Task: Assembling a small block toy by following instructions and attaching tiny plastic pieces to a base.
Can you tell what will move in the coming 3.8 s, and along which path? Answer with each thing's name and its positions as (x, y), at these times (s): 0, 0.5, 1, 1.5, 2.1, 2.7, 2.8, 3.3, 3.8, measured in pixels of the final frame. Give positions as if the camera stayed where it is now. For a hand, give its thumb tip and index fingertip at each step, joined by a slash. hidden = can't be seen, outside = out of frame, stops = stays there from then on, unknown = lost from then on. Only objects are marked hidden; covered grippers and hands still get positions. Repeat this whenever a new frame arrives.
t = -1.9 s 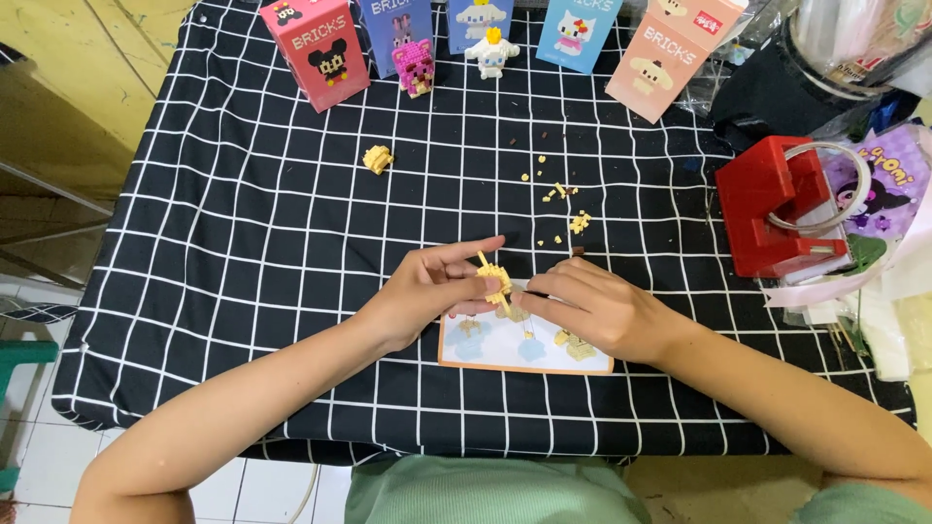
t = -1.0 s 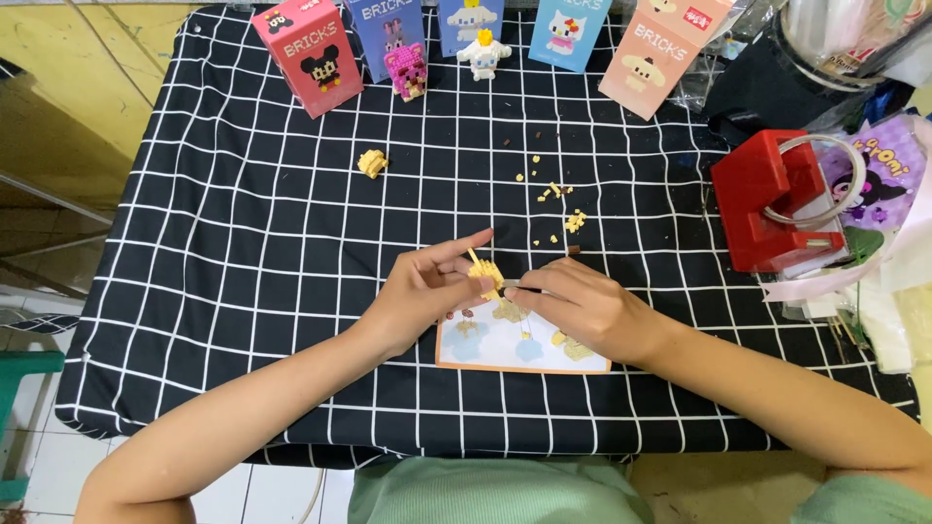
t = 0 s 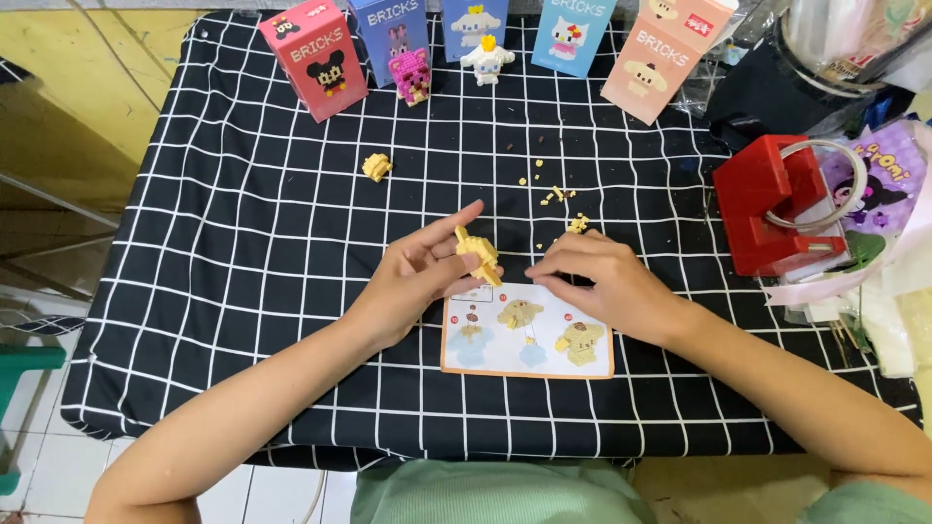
yellow block figure with ears: (476, 253) (485, 264) (497, 280) (501, 290) (502, 295) (505, 294) (505, 291) (500, 301) (502, 308)
left hand: (477, 262)/(480, 207) (484, 275)/(494, 231) (496, 296)/(509, 260) (501, 307)/(507, 275) (508, 321)/(511, 280) (512, 318)/(517, 277) (512, 315)/(517, 276) (517, 327)/(523, 286) (519, 327)/(527, 298)
right hand: (541, 279)/(535, 278) (568, 356)/(567, 352) (549, 316)/(533, 312) (530, 307)/(525, 305) (531, 311)/(528, 293) (533, 306)/(527, 297) (534, 303)/(528, 295) (530, 314)/(523, 299) (531, 317)/(526, 312)

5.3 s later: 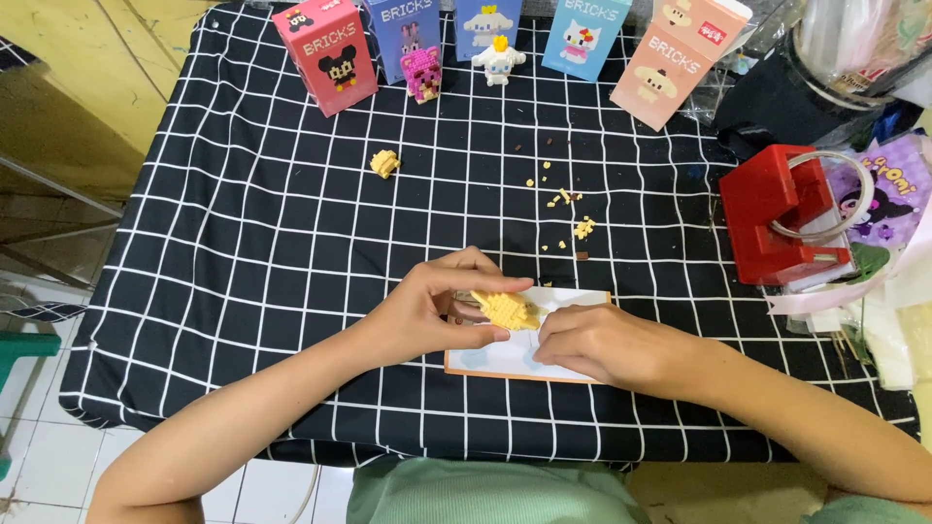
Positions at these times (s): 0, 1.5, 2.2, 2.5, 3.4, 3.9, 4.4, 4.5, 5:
yellow block figure with ears: (507, 310) (514, 310) (488, 250) (462, 241) (485, 270) (498, 280) stops
left hand: (505, 338)/(524, 283) (509, 337)/(526, 273) (485, 272)/(494, 206) (466, 243)/(474, 192) (484, 292)/(504, 232) (494, 306)/(510, 236) stops
right hand: (549, 357)/(554, 370) (543, 325)/(531, 306) (543, 282)/(532, 266) (536, 354)/(509, 338) (559, 285)/(549, 284) (550, 324)/(548, 323) (540, 334)/(542, 332) (538, 333)/(541, 331) (532, 323)/(531, 324)

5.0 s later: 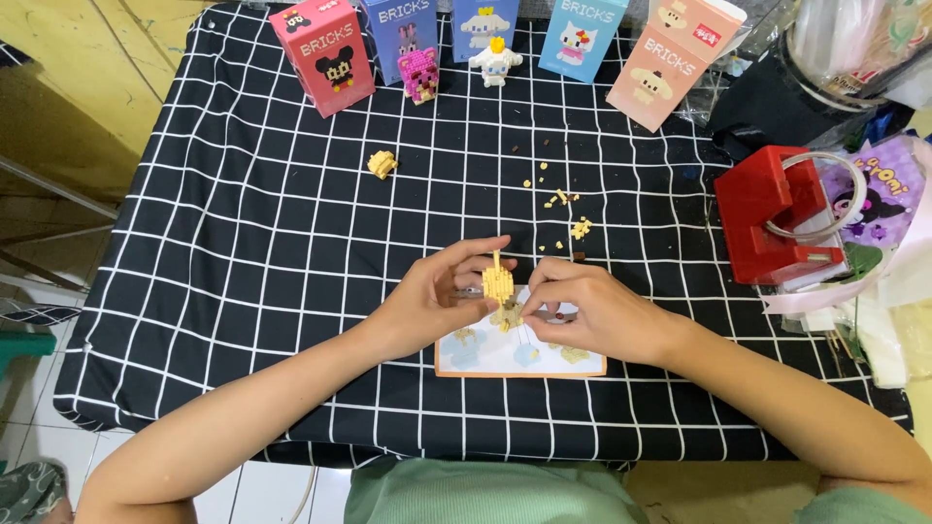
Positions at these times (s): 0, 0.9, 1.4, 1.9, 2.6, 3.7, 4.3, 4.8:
left hand: (495, 308)/(510, 240) (495, 310)/(510, 242) (501, 321)/(516, 250) (511, 328)/(522, 253) stops
right hand: (530, 323)/(529, 324) (535, 318)/(531, 317) (522, 314)/(521, 312) (527, 316)/(523, 304) (519, 316)/(513, 281) (521, 313)/(519, 277) (522, 315)/(519, 269) (519, 318)/(516, 270)

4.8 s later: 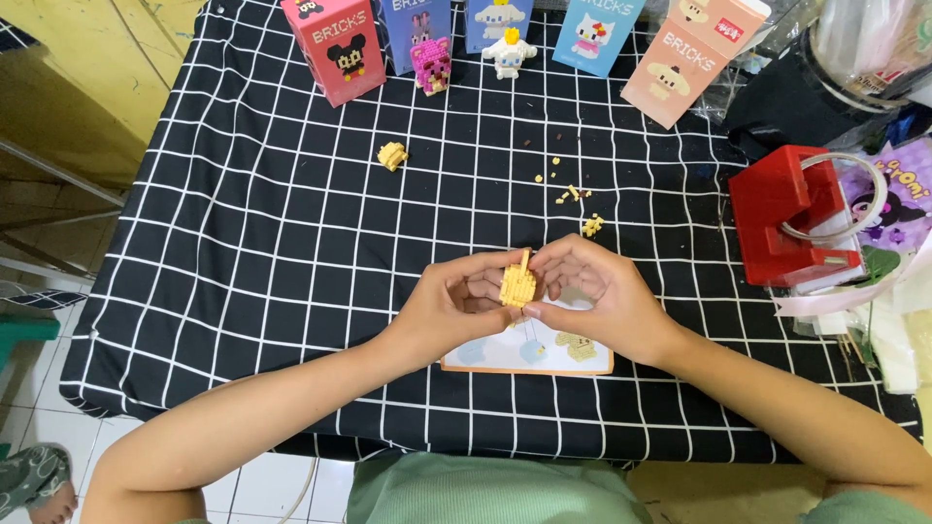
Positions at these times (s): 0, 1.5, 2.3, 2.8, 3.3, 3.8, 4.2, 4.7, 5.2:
yellow block figure with ears: (517, 284) (512, 284) (506, 279) (522, 284) (522, 286) (486, 244) (492, 250) (509, 268) (516, 286)
tiny black brick: hidden hidden hidden hidden hidden hidden (565, 266) (565, 266) (539, 305)
left hand: (523, 321)/(528, 253) (518, 315)/(527, 250) (509, 311)/(517, 247) (523, 321)/(523, 256) (528, 318)/(527, 260) (496, 264)/(488, 228) (498, 269)/(494, 236) (518, 295)/(518, 244) (527, 321)/(524, 263)
right hand: (529, 315)/(528, 267) (537, 304)/(526, 265) (557, 299)/(543, 280) (546, 309)/(542, 306) (547, 309)/(544, 310) (547, 343)/(551, 348) (614, 280)/(597, 267) (583, 274)/(570, 259) (560, 309)/(543, 303)

